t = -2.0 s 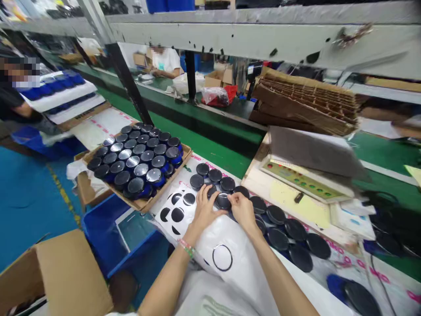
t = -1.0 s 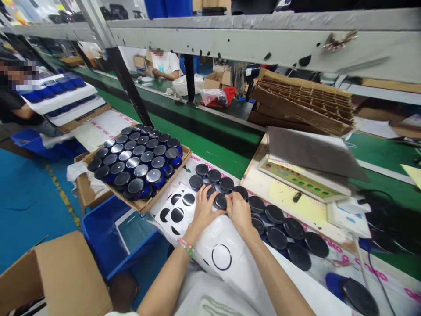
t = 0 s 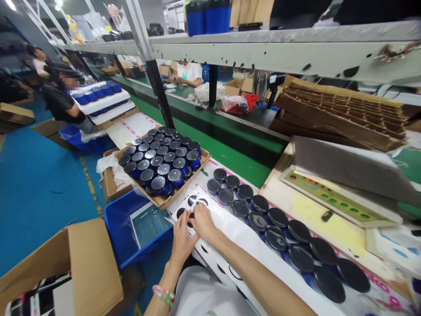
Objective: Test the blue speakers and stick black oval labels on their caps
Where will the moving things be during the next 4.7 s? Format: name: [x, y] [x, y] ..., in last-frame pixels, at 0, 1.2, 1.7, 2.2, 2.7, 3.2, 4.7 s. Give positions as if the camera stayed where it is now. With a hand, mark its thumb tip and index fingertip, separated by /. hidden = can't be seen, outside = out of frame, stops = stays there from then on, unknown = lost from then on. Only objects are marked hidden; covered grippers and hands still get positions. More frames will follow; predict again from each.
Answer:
black oval label: hidden [205, 208] [249, 187] [245, 191] stops
left hand: [197, 230]/[189, 211] [202, 211]/[199, 211] [240, 199]/[244, 182] [240, 200]/[245, 185] [240, 199]/[244, 184] [240, 200]/[245, 184] [185, 192]/[187, 190]
right hand: [188, 216]/[191, 209] [212, 259]/[200, 261] [254, 180]/[254, 181] [249, 187]/[250, 187] [249, 187]/[250, 186] [249, 186]/[251, 185] [210, 225]/[208, 224]

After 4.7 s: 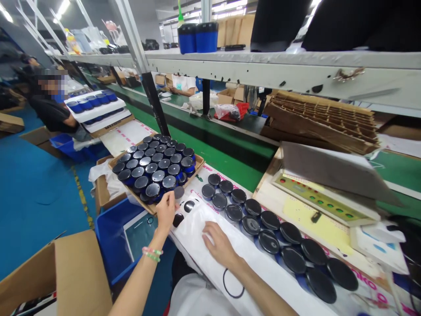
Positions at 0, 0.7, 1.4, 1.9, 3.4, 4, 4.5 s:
black oval label: [179, 192] [236, 196] [219, 202] stops
left hand: [180, 198]/[182, 196] [220, 210]/[216, 195] [223, 211]/[218, 195] [223, 212]/[218, 195] [224, 209]/[218, 195] [224, 209]/[218, 195] [220, 201]/[218, 194]
right hand: [205, 230]/[203, 230] [237, 194]/[237, 197] [227, 196]/[227, 201] [226, 197]/[225, 201] [227, 198]/[226, 199] [226, 197]/[228, 197] [228, 195]/[228, 198]

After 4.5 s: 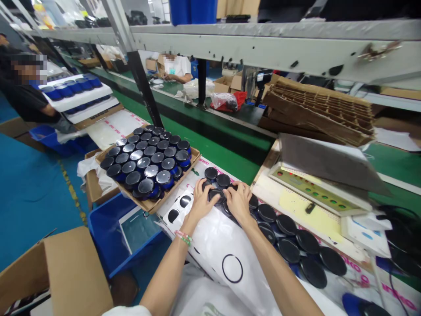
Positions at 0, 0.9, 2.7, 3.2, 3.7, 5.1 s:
white label backing sheet: [237, 261] [265, 293] [152, 284] hidden hidden hidden
left hand: [217, 195]/[214, 188] [224, 248]/[223, 241] [155, 291]/[150, 276] unknown
right hand: [226, 189]/[225, 192] outside [150, 280]/[154, 256] unknown

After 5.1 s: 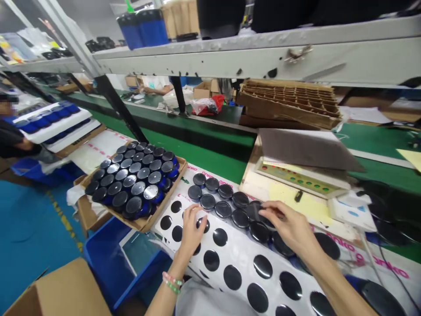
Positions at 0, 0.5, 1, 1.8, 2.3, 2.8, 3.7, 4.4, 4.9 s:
black oval label: [255, 211] [220, 176] [212, 183] [211, 184] [211, 184] [213, 183] [210, 184] stops
black oval label: hidden hidden hidden hidden hidden hidden [197, 226] [193, 191] [192, 192]
left hand: [204, 217]/[204, 209] [202, 199]/[199, 190] [210, 193]/[205, 176] [210, 193]/[205, 177] [211, 192]/[206, 177] [215, 192]/[215, 177] [196, 221]/[199, 219] [198, 200]/[192, 186] [199, 202]/[193, 186]
right hand: [262, 211]/[262, 208] [225, 174]/[227, 177] [217, 179]/[218, 178] [216, 179]/[218, 178] [215, 179]/[217, 178] [216, 179]/[218, 178] [229, 241]/[225, 250] [197, 185]/[199, 186] [198, 187]/[200, 187]

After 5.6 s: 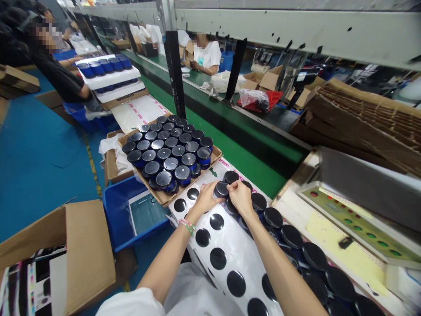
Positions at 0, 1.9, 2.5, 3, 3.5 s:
left hand: [223, 197]/[223, 182] [218, 207]/[216, 193] [235, 184]/[231, 174] stops
right hand: [227, 185]/[229, 185] [310, 264]/[311, 259] [238, 170]/[238, 171] stops

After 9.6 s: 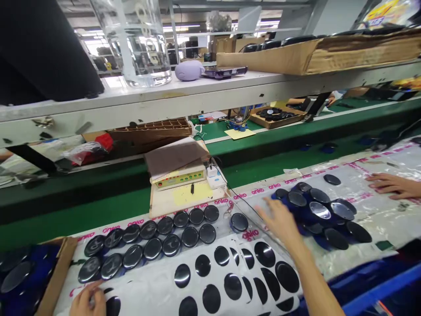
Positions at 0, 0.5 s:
blue speaker with black cap: [239, 223] [187, 262]
left hand: [99, 286]/[99, 284] outside/[152, 246]
right hand: [255, 206]/[261, 198] [179, 300]/[172, 252]

